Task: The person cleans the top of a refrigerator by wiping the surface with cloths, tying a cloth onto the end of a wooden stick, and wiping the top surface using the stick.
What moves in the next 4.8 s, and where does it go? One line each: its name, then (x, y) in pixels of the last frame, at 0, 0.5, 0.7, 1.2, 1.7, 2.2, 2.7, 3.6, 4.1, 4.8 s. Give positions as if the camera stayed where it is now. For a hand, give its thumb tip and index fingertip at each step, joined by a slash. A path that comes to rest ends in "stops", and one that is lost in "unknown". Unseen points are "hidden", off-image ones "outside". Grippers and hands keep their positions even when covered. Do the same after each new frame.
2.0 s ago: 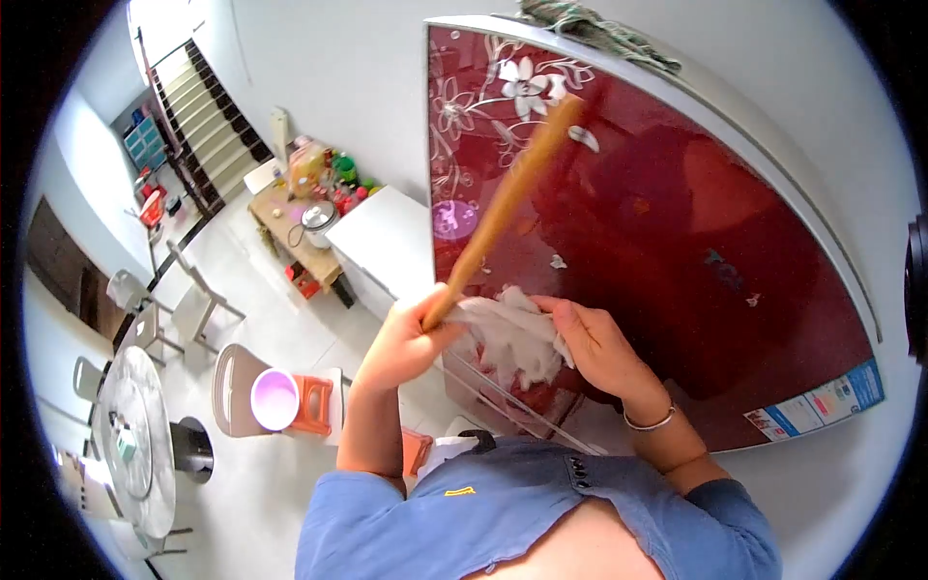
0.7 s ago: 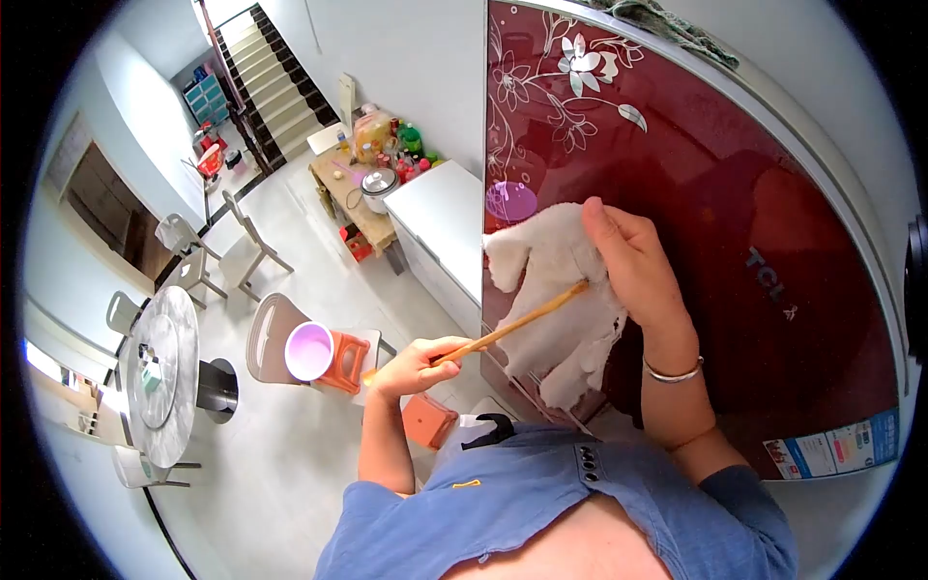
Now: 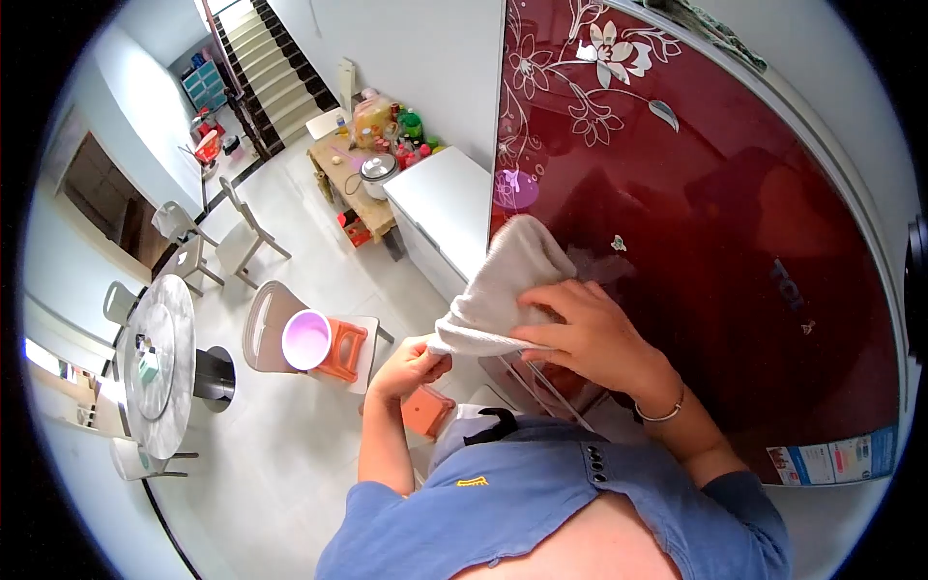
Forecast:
wooden back-scratcher stick: (462, 359) (435, 377) (433, 400) hidden hidden hidden hidden (524, 385) (526, 393) (539, 402)
white cloth: (505, 290) (485, 283) (492, 316) (554, 359) (564, 355) (485, 328) (530, 429) (583, 284) (587, 303) (592, 314)
left hand: (445, 344)/(448, 362) (413, 348)/(463, 382) (426, 365)/(460, 393) (479, 390)/(496, 403) (490, 364)/(505, 395) (467, 345)/(486, 328) (521, 409)/(544, 409) (544, 332)/(559, 336) (533, 363)/(559, 351) (515, 336)/(522, 300)
right hand: (533, 355)/(521, 331) (535, 302)/(524, 278) (526, 334)/(514, 306) (524, 340)/(495, 314) (558, 335)/(546, 312) (583, 382)/(568, 361) (510, 341)/(502, 334) (557, 309)/(533, 314) (556, 315)/(527, 330) (561, 310)/(523, 344)

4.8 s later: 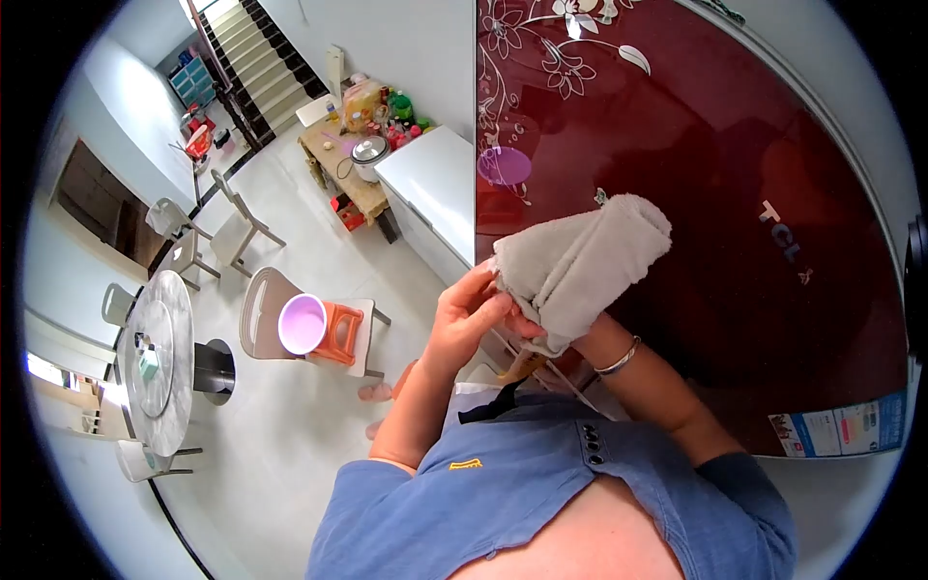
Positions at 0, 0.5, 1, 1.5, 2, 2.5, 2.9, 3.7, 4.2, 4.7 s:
wooden back-scratcher stick: (525, 362) (543, 363) (542, 358) (528, 335) (511, 307) (544, 337) (540, 375) (529, 370) (534, 360) (518, 370)
white cloth: (577, 268) (582, 265) (569, 254) (517, 223) (459, 199) (459, 262) (469, 310) (473, 325) (479, 321) (436, 285)
left hand: (498, 292)/(503, 256) (487, 264)/(491, 257) (560, 319)/(523, 274) (517, 275)/(517, 258) (467, 237)/(470, 230) (483, 285)/(504, 293) (485, 333)/(497, 349) (476, 378)/(475, 386) (479, 381)/(477, 385) (480, 337)/(473, 322)
right hand: (544, 265)/(507, 303) (557, 253)/(510, 281) (526, 279)/(506, 271) (528, 235)/(507, 242) (528, 261)/(530, 266) (483, 256)/(493, 283) (510, 353)/(496, 333) (508, 292)/(504, 294) (520, 272)/(515, 275) (475, 297)/(453, 287)

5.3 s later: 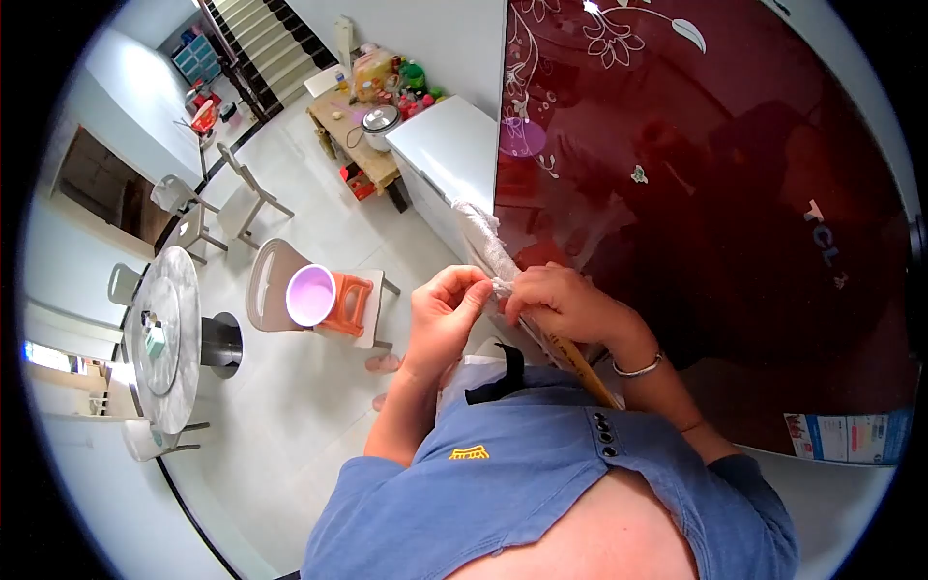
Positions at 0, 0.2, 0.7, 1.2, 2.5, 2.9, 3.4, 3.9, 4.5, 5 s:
wooden back-scratcher stick: (567, 349) (559, 336) (569, 355) (575, 355) (579, 377) (587, 379) (561, 348) (580, 360) (585, 373) (597, 377)
white cloth: (489, 249) (495, 253) (484, 247) (502, 258) (467, 241) (488, 245) (483, 255) (503, 258) (499, 267) (520, 266)
left hand: (486, 284)/(488, 280) (469, 290)/(471, 281) (511, 298)/(532, 282) (501, 295)/(505, 291) (497, 297)/(516, 284) (482, 294)/(496, 282) (494, 296)/(503, 287) (503, 302)/(516, 294) (488, 291)/(495, 287) (511, 293)/(507, 288)
right hand: (525, 313)/(509, 309) (528, 300)/(511, 297) (516, 326)/(509, 308) (523, 321)/(529, 306) (514, 308)/(511, 298) (531, 305)/(530, 297) (530, 305)/(532, 299) (542, 303)/(550, 293) (550, 324)/(559, 326) (543, 321)/(562, 322)

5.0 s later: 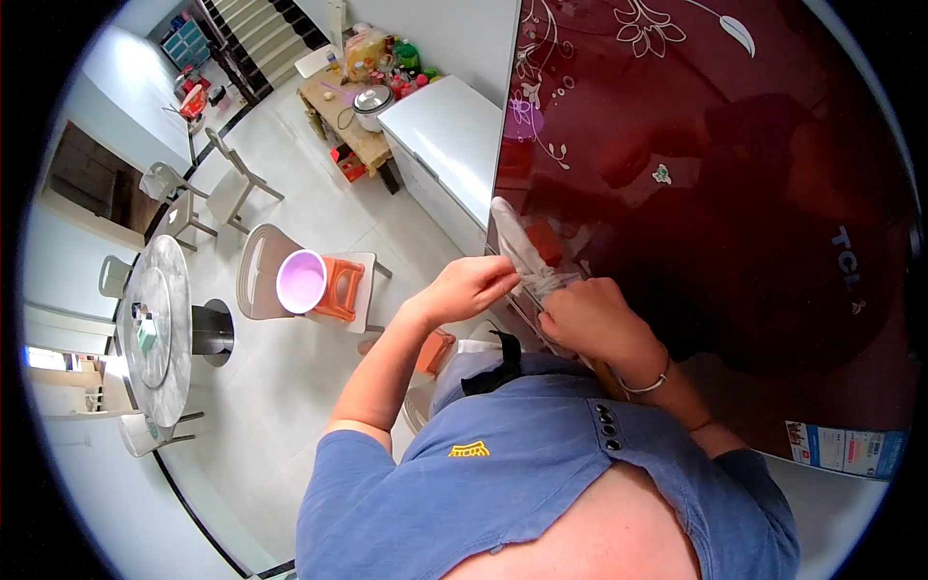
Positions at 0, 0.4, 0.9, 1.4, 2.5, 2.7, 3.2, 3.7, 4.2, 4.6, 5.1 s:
wooden back-scratcher stick: (603, 374) (600, 371) (588, 360) (588, 363) (600, 384) (599, 387) (606, 390) (715, 397) hidden hidden hidden
white cloth: (522, 254) (525, 250) (512, 257) (507, 255) (519, 270) (521, 273) (512, 256) (591, 101) hidden hidden hidden
left hand: (512, 282)/(508, 277) (527, 272)/(522, 273) (510, 273)/(505, 267) (505, 268)/(497, 265) (517, 294)/(508, 289) (519, 294)/(512, 288) (535, 295)/(554, 290) (609, 243)/(632, 194) unknown
right hand: (546, 314)/(566, 314) (549, 315)/(555, 316) (543, 305)/(555, 309) (546, 316)/(556, 321) (556, 331)/(570, 338) (563, 335)/(574, 342) (546, 348)/(566, 342) (684, 308)/(698, 220) unknown

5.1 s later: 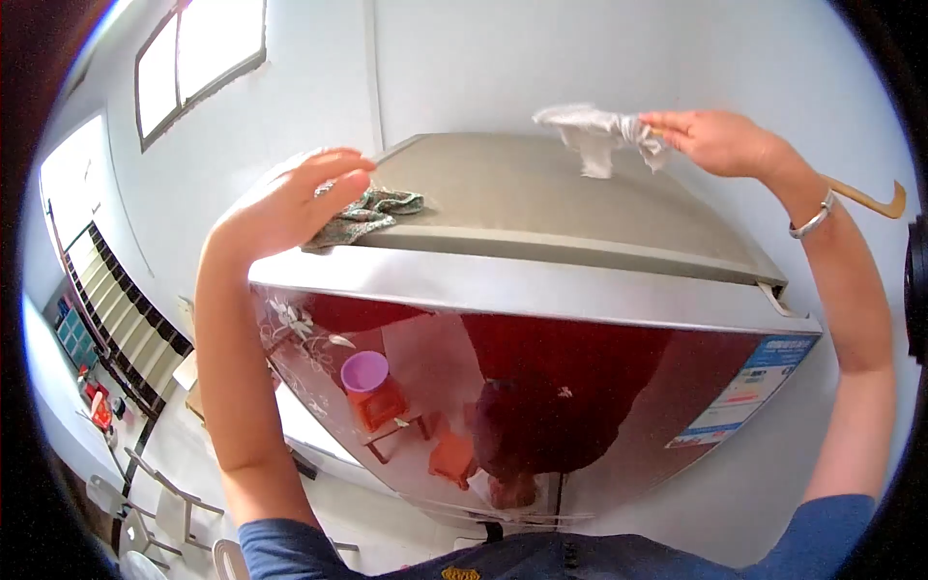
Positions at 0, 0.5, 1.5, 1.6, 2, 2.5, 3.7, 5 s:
wooden back-scratcher stick: (841, 188) (716, 213) hidden hidden hidden hidden hidden hidden
white cloth: (597, 135) (641, 159) (652, 156) (650, 161) (489, 121) (486, 123) (447, 113) (492, 113)
left hand: (364, 174)/(361, 165) (361, 229)/(361, 206) outside/(629, 521) outside (460, 307)/(456, 227) (481, 293)/(477, 219) (495, 297)/(493, 206) (498, 299)/(492, 212)
right hand: (662, 131)/(640, 112) (675, 177)/(670, 164) (717, 190)/(683, 163) (718, 203)/(676, 168) (542, 137)/(518, 124) (540, 137)/(507, 121) (592, 125)/(528, 110) (522, 119)/(514, 111)

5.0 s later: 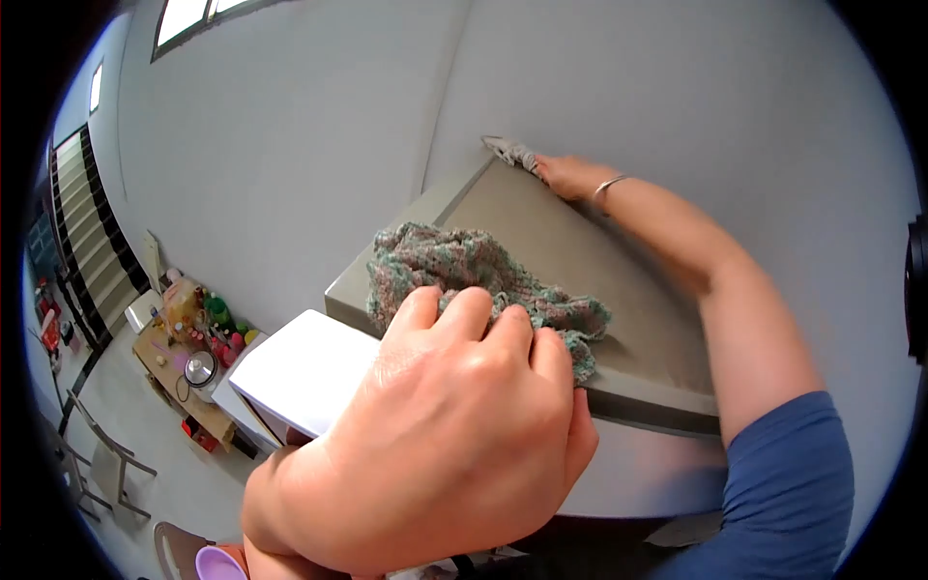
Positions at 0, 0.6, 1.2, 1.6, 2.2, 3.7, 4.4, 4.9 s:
wooden back-scratcher stick: hidden hidden (585, 191) (598, 185) (619, 195) (618, 203) (755, 290) (727, 244)
white cloth: (513, 154) (518, 157) (517, 147) (524, 150) (575, 172) (559, 171) (722, 264) (682, 217)
left hand: (550, 404)/(558, 349) (517, 384)/(522, 328) (459, 347)/(470, 308) (444, 331)/(452, 296) (541, 400)/(551, 350) (507, 372)/(534, 326) (558, 412)/(571, 354) (530, 375)/(539, 315)
right hand: (540, 168)/(534, 156) (572, 189)/(537, 160) (594, 203)/(597, 198) (609, 204)/(615, 199) (650, 218)/(626, 192) (663, 237)/(633, 200) (783, 324)/(765, 295) (738, 261)/(728, 244)

